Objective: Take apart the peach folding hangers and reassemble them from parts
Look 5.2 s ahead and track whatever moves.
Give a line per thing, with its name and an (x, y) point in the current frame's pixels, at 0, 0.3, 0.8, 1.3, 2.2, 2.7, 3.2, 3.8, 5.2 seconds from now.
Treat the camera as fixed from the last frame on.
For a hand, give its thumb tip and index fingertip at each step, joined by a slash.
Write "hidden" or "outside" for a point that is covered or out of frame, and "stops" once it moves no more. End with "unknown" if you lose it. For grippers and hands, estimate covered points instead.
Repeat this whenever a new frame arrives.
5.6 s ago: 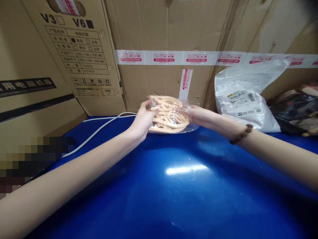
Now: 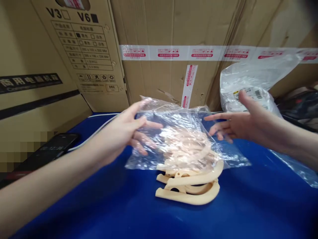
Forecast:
clear plastic bag: (185, 135) (218, 152) (248, 145) (296, 135) stops
peach folding hanger: hidden hidden (189, 150) (189, 150) (187, 142) (208, 106) (232, 99) (193, 97) (167, 109)
peach hanger end piece: hidden hidden hidden hidden hidden (169, 97) (166, 108) (156, 118) hidden
left hand: (152, 118)/(149, 101) (175, 123)/(172, 102) (158, 128)/(157, 119) (167, 124)/(168, 121) (175, 114)/(178, 126) (176, 82)/(178, 88) (170, 98)/(169, 107) (166, 96)/(167, 110) (175, 94)/(172, 104)
right hand: (223, 103)/(207, 123) (230, 122)/(223, 117) unknown

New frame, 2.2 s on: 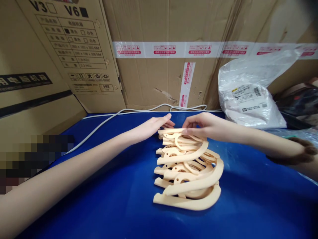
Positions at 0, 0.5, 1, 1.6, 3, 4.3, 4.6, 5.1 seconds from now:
peach folding hanger: (186, 143) (207, 105) (232, 98) (191, 96) (165, 109) (204, 89) (179, 92) (180, 100)
peach hanger end piece: hidden (165, 96) (163, 108) (153, 119) hidden hidden (154, 119) (154, 119)
left hand: (173, 115)/(176, 127) (173, 80)/(175, 87) (168, 97)/(167, 107) (163, 95)/(165, 110) (173, 94)/(169, 103) (181, 104)/(177, 112) (174, 94)/(178, 97) (175, 100)/(175, 107)
right hand: (181, 134)/(184, 136) (191, 84)/(192, 85) (195, 84)/(192, 92) (211, 77)/(209, 77) (187, 106)/(189, 107) (197, 82)/(197, 84) (194, 89)/(194, 89) (185, 102)/(184, 109)

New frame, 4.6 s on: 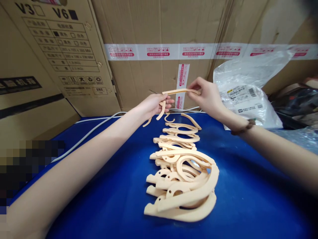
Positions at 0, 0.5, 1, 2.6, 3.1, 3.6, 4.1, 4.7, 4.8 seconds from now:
peach folding hanger: (171, 94) (174, 102) hidden hidden hidden hidden hidden hidden hidden
peach folding hanger: (182, 128) (182, 128) (182, 128) (183, 116) (186, 104) (200, 108) (222, 100) (184, 96) (171, 90)
left hand: (168, 96)/(171, 99) (169, 102)/(169, 110) (159, 116)/(160, 113) (165, 107)/(169, 108) (164, 92)/(167, 94) (170, 86)/(171, 96) (158, 107)/(154, 113) (173, 99)/(176, 105) (169, 98)/(170, 101)
right hand: (188, 92)/(187, 91) (179, 104)/(179, 112) (196, 95)/(192, 97) unknown

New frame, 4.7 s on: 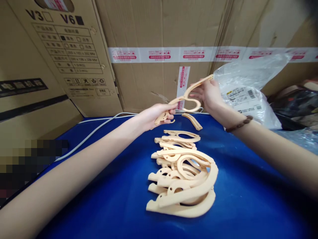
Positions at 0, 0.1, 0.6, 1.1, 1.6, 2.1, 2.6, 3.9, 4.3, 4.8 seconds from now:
peach folding hanger: (185, 97) (172, 92) (166, 98) (172, 118) (175, 119) (168, 109) (178, 88) (169, 97) (175, 101) hidden
left hand: (174, 101)/(177, 107) (170, 100)/(171, 103) (171, 109)/(180, 100) (164, 124)/(171, 121) (168, 127)/(173, 123) (169, 93)/(169, 107) (165, 90)/(165, 100) (165, 98)/(168, 102) (169, 99)/(170, 106) (161, 118)/(159, 114)
right hand: (201, 80)/(200, 81) (197, 81)/(201, 80) (180, 96)/(179, 95) (194, 109)/(196, 112) (182, 118)/(193, 115) (169, 94)/(168, 107) (183, 88)/(182, 88) (187, 94)/(185, 93) (180, 102)/(178, 107) (195, 104)/(195, 101)

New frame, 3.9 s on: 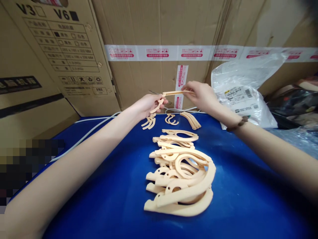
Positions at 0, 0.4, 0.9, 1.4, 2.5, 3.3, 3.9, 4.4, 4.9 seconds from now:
peach folding hanger: (166, 96) (173, 100) hidden hidden hidden hidden hidden hidden hidden
peach folding hanger: (180, 135) (180, 135) (180, 135) (180, 135) (180, 135) (176, 137) (182, 119) (199, 112) (206, 99)
left hand: (163, 97)/(166, 101) (166, 98)/(168, 105) (159, 117)/(157, 113) (157, 121)/(157, 116) (170, 123)/(172, 123) (168, 138)/(168, 136) (169, 103)/(171, 106) (165, 95)/(163, 103) (152, 106)/(147, 110)
right hand: (184, 93)/(182, 91) (178, 101)/(176, 106) (193, 103)/(193, 100) (198, 117)/(196, 117) (188, 120)/(183, 120) (175, 136)/(174, 137) (175, 107)/(177, 110) (179, 102)/(180, 107) (181, 90)/(177, 93)

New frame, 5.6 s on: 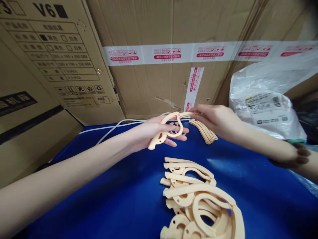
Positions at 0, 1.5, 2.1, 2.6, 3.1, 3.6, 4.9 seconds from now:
peach folding hanger: (173, 121) (167, 121) (170, 127) (179, 125) (190, 112) (190, 118) (182, 115)
left hand: (182, 129)/(186, 120) (181, 100)/(178, 112) (186, 113)/(176, 124) (176, 112)/(176, 118) (184, 111)/(181, 117) (188, 116)/(186, 127) (180, 113)/(182, 120)
right hand: (194, 117)/(192, 116) (197, 127)/(203, 120) (197, 131)/(207, 127) (196, 115)/(199, 123) (195, 110)/(197, 112) (200, 119)/(203, 123) (197, 116)/(191, 117)

